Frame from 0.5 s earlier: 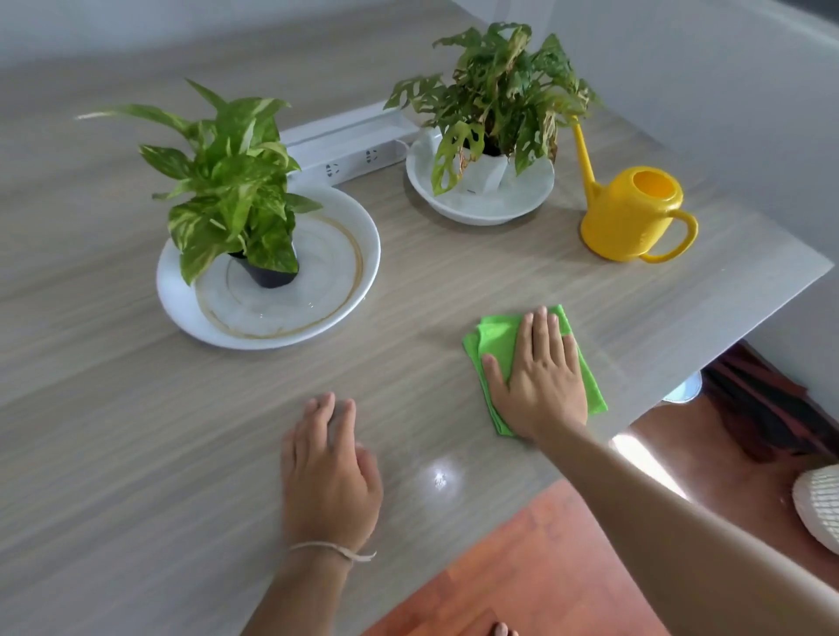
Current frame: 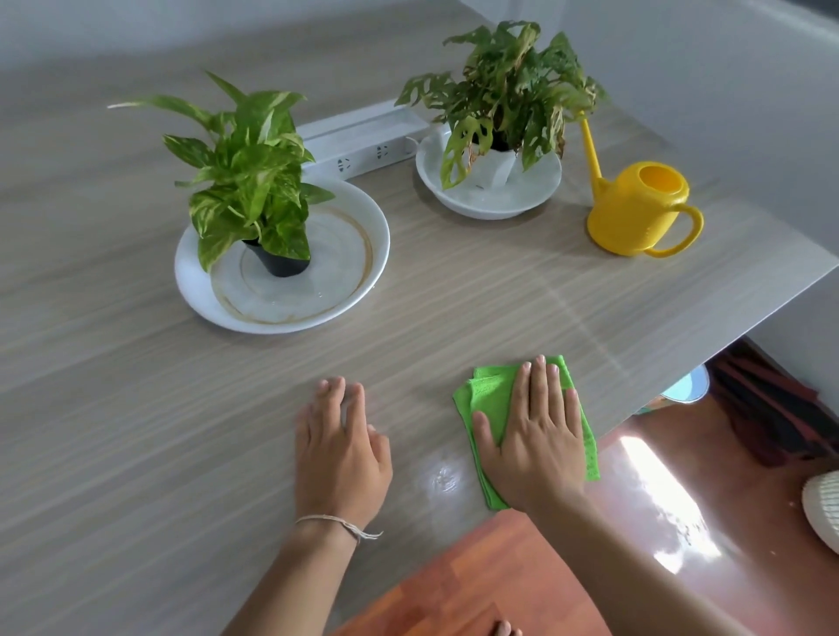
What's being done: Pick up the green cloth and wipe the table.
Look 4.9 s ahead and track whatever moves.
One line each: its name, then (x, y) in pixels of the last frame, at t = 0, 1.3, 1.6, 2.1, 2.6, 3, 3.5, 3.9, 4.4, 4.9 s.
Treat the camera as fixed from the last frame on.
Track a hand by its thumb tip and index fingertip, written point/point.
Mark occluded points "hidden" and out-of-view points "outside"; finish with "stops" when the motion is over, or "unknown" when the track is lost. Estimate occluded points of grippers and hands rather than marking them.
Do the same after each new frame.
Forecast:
green cloth: (524, 429) (426, 245) (415, 222) (490, 298) (589, 329) (600, 319) (633, 350) (694, 297) (674, 313) (554, 354)
left hand: (361, 428)/(350, 395) (424, 368)/(410, 333) (424, 367)/(409, 331) (422, 368)/(410, 333) (419, 367)/(406, 335) (423, 362)/(408, 333) (422, 364)/(406, 337) (425, 363)/(407, 333) (424, 362)/(409, 333) (420, 367)/(409, 336)
right hand: (481, 411)/(532, 370) (382, 245)/(399, 206) (383, 230)/(385, 188) (453, 290)/(476, 253) (552, 308)/(594, 277) (565, 297)/(608, 271) (604, 322)/(664, 308) (663, 267)/(718, 259) (641, 287)/(689, 274) (512, 336)/(553, 301)

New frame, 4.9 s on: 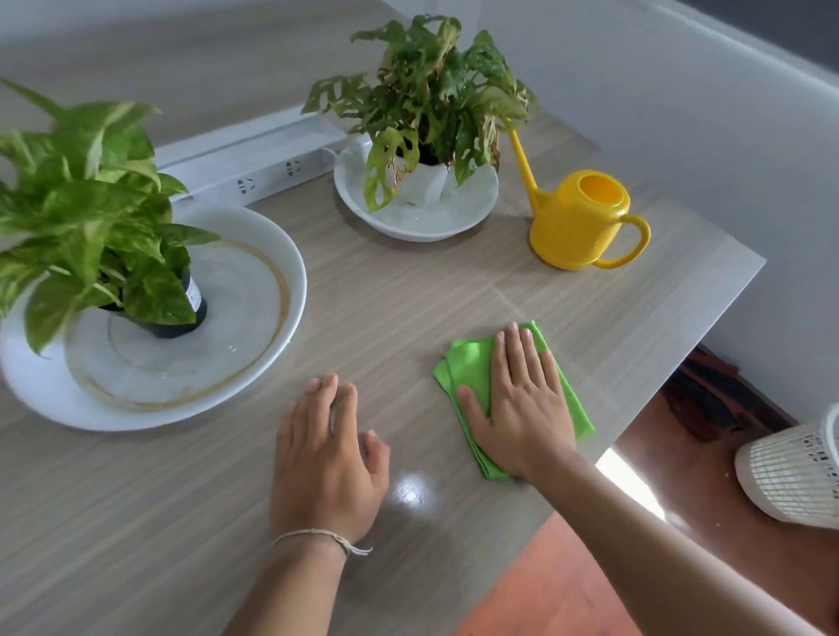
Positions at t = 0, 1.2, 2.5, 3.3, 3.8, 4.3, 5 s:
green cloth: (511, 397) (491, 320) (387, 292) (466, 497) (434, 319) (450, 468) outside
left hand: (359, 435)/(343, 395) (362, 433)/(343, 392) (358, 432)/(343, 392) (349, 439)/(345, 396) (352, 438)/(345, 393) (335, 450)/(339, 402) outside
right hand: (463, 383)/(504, 333) (444, 314)/(481, 269) (346, 283)/(381, 244) (410, 486)/(448, 418) (392, 308)/(431, 268) (392, 462)/(436, 398) outside/(138, 549)

